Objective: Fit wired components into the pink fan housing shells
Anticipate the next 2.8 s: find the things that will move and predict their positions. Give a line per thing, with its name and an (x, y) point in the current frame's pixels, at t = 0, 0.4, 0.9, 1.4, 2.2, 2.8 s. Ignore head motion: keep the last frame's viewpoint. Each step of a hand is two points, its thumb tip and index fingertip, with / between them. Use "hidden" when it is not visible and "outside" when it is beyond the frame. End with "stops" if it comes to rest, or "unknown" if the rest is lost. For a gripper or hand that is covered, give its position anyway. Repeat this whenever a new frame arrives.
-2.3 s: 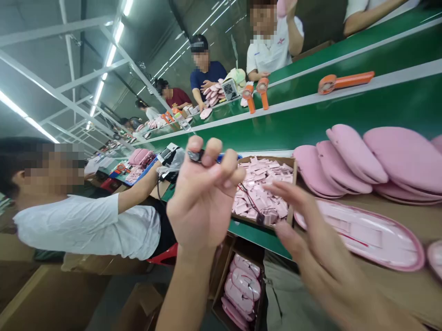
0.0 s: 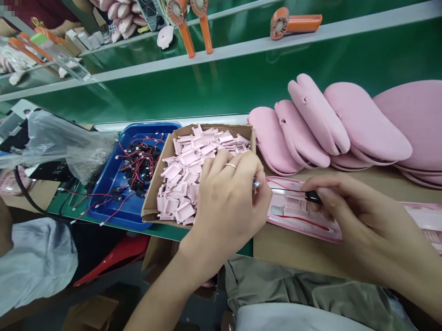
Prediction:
black wired component: (313, 196) (308, 200) (293, 203) (296, 203) (307, 202) (307, 202)
black wired component: (256, 184) (246, 183) (253, 182) (280, 178) outside outside
left hand: (253, 173)/(258, 191) (258, 165)/(247, 192) (249, 173)/(254, 181) (272, 188)/(298, 167) outside outside
right hand: (318, 191)/(303, 189) (300, 210)/(301, 193) (295, 204)/(291, 204) (294, 201)/(290, 199) outside outside

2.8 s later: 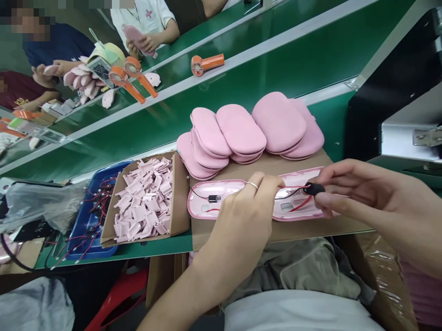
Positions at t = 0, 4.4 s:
left hand: (261, 194)/(284, 189) (208, 205)/(217, 207)

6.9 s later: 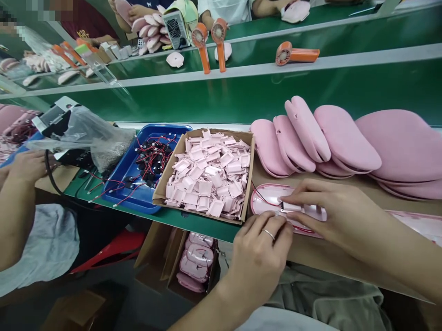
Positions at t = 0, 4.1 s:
left hand: (282, 229)/(292, 226) (397, 232)/(398, 207)

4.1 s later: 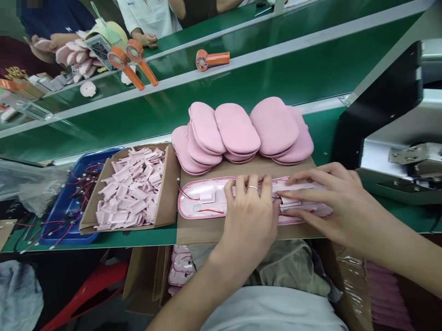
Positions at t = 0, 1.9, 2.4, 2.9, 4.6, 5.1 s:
pink fan housing shell: (213, 200) (219, 217) (117, 163) (125, 163) (98, 165) (98, 165)
pink fan housing shell: (298, 201) (226, 223) (120, 166) (127, 166) (99, 170) (99, 170)
pink fan housing shell: (207, 127) (207, 127) (203, 129) (202, 112) (323, 217) (320, 203)
pink fan housing shell: hidden hidden hidden (197, 121) (238, 237) (205, 208)
left hand: (273, 198)/(271, 178) (209, 231)/(219, 193) (108, 187)/(120, 145) (128, 181)/(125, 143) (251, 248)/(257, 249) (194, 213)/(180, 190)
right hand: (292, 202)/(284, 195) (224, 194)/(222, 192) (197, 144)/(201, 126) (205, 115)/(198, 111) (313, 237)/(375, 181) (323, 204)/(366, 169)

